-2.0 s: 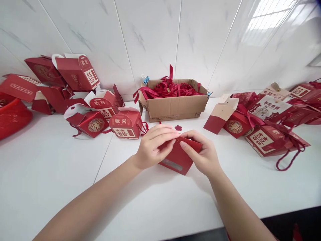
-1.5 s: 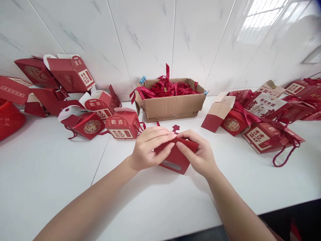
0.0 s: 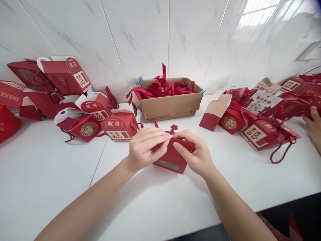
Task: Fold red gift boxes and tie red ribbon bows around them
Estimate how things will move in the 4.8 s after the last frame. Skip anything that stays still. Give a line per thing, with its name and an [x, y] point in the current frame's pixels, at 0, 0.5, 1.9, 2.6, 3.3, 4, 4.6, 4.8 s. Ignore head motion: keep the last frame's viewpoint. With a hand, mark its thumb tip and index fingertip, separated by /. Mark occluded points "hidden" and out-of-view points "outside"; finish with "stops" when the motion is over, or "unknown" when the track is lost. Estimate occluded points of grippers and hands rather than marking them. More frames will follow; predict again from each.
right hand: [176, 143]/[172, 141] [176, 143]/[171, 140] [175, 143]/[171, 141] [176, 143]/[171, 142] [169, 147]/[171, 145] [173, 146]/[172, 146] stops

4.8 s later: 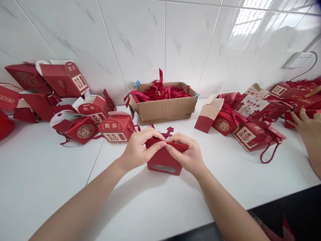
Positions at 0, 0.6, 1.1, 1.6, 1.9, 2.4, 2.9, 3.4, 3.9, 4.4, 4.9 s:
plain red gift box with window: [166, 157] [166, 160] [166, 159] [166, 159] [166, 159] [167, 161] [169, 160] [239, 167] [314, 164] [307, 150] [300, 135]
left hand: [165, 142]/[164, 143] [165, 141]/[164, 145] [162, 143]/[161, 145] [162, 145]/[163, 146] [166, 145]/[164, 148] [165, 146]/[162, 150] [155, 135]/[162, 136] [165, 149]/[166, 144] [164, 145]/[164, 141] [165, 144]/[164, 141] [161, 143]/[161, 140]
right hand: [168, 147]/[166, 147] [170, 148]/[168, 147] [172, 149]/[167, 148] [169, 151]/[167, 149] [169, 149]/[167, 150] [169, 149]/[166, 149] [178, 178]/[175, 149] [237, 184]/[244, 171] [283, 176]/[320, 189] unknown

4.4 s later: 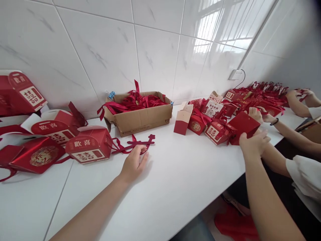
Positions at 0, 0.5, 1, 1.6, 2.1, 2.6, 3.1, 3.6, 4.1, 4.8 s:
plain red gift box with window: [250, 137] [243, 128] stops
red and cream gift box with cartoon couple: [183, 119] [179, 118] [178, 121] [174, 124] [174, 136] [175, 137] [175, 137] [164, 148] [162, 154] [163, 160]
left hand: [148, 153]/[147, 150] [144, 153]/[144, 149] [128, 153]/[127, 144] [137, 149]/[140, 142] [143, 143]/[145, 145] [161, 164]/[163, 165] [147, 153]/[149, 154] [144, 150]/[145, 148] [152, 148]/[143, 138] [152, 155]/[159, 150]

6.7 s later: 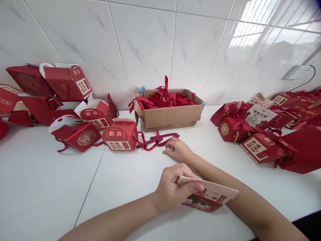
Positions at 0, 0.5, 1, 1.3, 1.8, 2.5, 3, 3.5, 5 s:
red and cream gift box with cartoon couple: [207, 195] [197, 203] [197, 211] [197, 213] [198, 212] [196, 175] stops
small gold fastener pin: hidden hidden [208, 192] [208, 193] [203, 178] [198, 163] [197, 165] stops
left hand: [204, 187]/[200, 186] [195, 192]/[192, 184] [187, 196]/[182, 184] [183, 199]/[178, 185] [187, 198]/[181, 184] [190, 162]/[192, 156] [192, 167]/[187, 152] [193, 167]/[189, 156] [195, 166]/[187, 165]
right hand: [164, 151]/[166, 149] [184, 156]/[180, 155] [211, 197]/[209, 203] [212, 197]/[207, 206] [207, 199]/[205, 207] [201, 168]/[200, 160] [200, 167]/[200, 161] stops

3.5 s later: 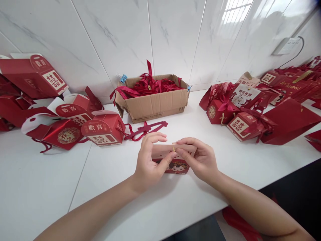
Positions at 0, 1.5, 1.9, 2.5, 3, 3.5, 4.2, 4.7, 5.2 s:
left hand: [172, 152]/[166, 142] [173, 151]/[165, 151] [174, 152]/[166, 151] [174, 151]/[164, 153] [175, 152]/[164, 152] [170, 150]/[171, 153] [170, 151]/[171, 154] [167, 150]/[166, 153] [168, 152]/[168, 150]
right hand: [179, 150]/[177, 146] [179, 152]/[177, 147] [175, 155]/[179, 150] [174, 152]/[177, 149] [174, 151]/[177, 149] [174, 155]/[174, 145] [176, 156]/[174, 155] [174, 157]/[169, 155] [174, 158]/[170, 158]

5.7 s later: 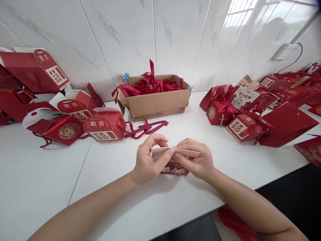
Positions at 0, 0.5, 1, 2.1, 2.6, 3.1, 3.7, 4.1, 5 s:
red and cream gift box with cartoon couple: [175, 161] [174, 162] [175, 163] [196, 132] [223, 132] [273, 152] [252, 143] [172, 155] [170, 157]
left hand: [170, 149]/[167, 143] [170, 149]/[166, 144] [171, 153]/[167, 144] [163, 159]/[172, 150] [163, 159]/[172, 153] [165, 158]/[173, 153] [166, 156]/[174, 152] [172, 149]/[172, 138] [168, 146]/[173, 142]
right hand: [176, 154]/[173, 155] [174, 155]/[173, 156] [176, 156]/[174, 157] [204, 118]/[204, 119] [235, 119]/[238, 120] [292, 143]/[306, 143] [266, 138]/[269, 141] [178, 154]/[172, 137] [174, 159]/[169, 140]

